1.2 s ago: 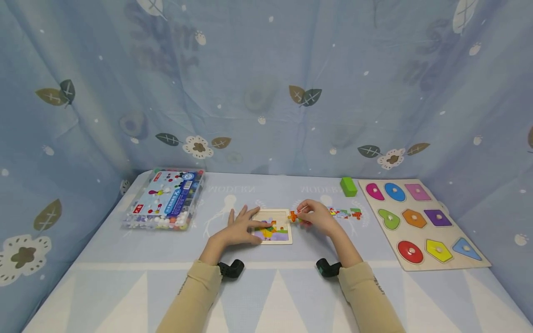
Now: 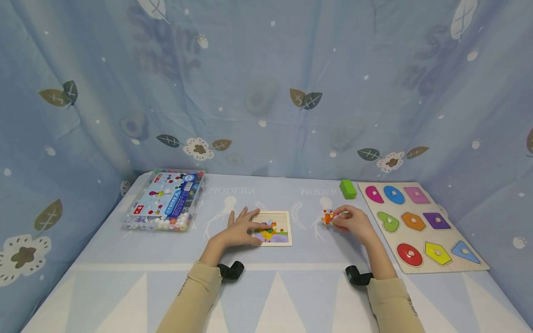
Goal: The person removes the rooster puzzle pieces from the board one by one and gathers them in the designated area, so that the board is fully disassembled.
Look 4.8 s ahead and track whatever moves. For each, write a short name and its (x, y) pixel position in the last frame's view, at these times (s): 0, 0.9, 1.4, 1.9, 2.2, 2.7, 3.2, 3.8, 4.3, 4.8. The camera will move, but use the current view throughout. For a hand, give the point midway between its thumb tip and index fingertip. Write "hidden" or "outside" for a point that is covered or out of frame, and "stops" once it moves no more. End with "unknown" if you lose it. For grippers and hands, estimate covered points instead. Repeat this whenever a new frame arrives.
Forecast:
orange jigsaw piece: (327, 219) (349, 222) (357, 227) stops
right hand: (332, 218) (355, 221) (362, 226) (362, 218) (356, 213) (349, 211) (336, 209) (312, 209) (292, 213) (274, 220)

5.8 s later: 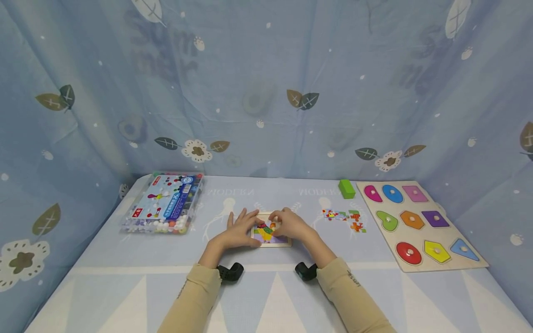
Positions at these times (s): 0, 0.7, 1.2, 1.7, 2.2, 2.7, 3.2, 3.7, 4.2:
green and yellow jigsaw piece: (270, 229) (272, 227) (288, 223) (303, 222) (314, 221) (326, 219) (337, 218) (343, 227) (344, 230)
right hand: (268, 229) (271, 219) (287, 215) (302, 214) (314, 213) (327, 210) (340, 208) (342, 219) (342, 222)

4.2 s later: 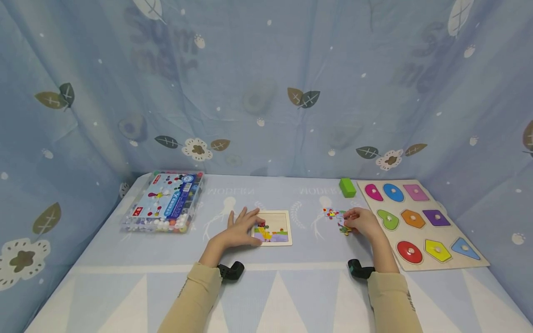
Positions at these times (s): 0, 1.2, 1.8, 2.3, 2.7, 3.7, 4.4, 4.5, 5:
dark purple and yellow jigsaw piece: (261, 226) (261, 226) (261, 226) (261, 226) (261, 226) (262, 227) (276, 221) (279, 221) (295, 220)
right hand: (343, 221) (317, 211) (298, 212) (276, 216) (264, 223) (262, 223) (279, 216) (281, 216) (297, 216)

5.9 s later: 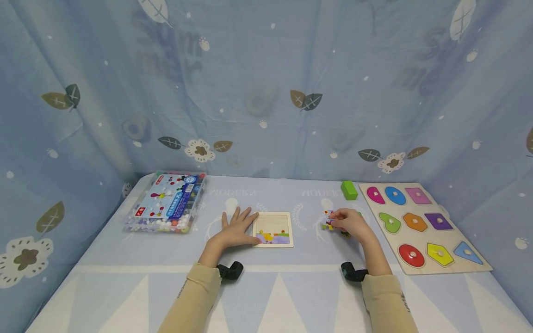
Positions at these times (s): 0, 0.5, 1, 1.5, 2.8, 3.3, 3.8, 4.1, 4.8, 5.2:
lavender and lime corner jigsaw piece: (282, 239) (282, 239) (282, 239) (282, 239) (282, 239) (282, 239) (283, 238) (285, 236) (295, 232) (317, 231)
right hand: (329, 221) (330, 224) (329, 223) (317, 220) (283, 235) (282, 237) (282, 237) (282, 236) (294, 228) (318, 226)

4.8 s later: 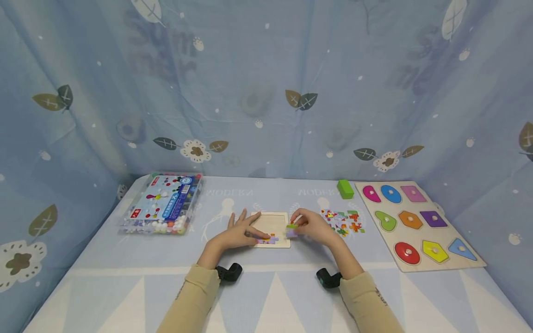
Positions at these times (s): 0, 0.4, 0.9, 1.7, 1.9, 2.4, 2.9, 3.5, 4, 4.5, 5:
lavender and lime corner jigsaw piece: (291, 231) (314, 230) (340, 229) (360, 237) stops
right hand: (291, 227) (314, 225) (340, 224) (357, 233) (360, 236) (360, 233) (347, 223) (323, 219) (295, 222) (273, 234) (271, 239)

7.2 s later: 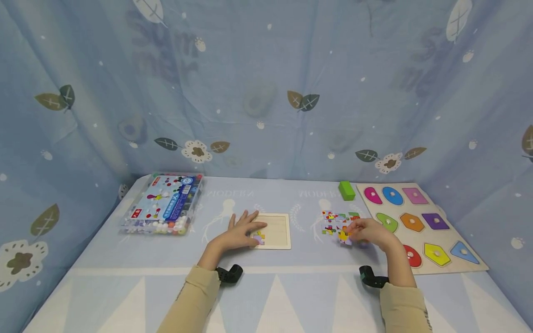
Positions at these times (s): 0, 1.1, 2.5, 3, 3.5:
right hand: (346, 236) (341, 227) (261, 232) (256, 239) (257, 236)

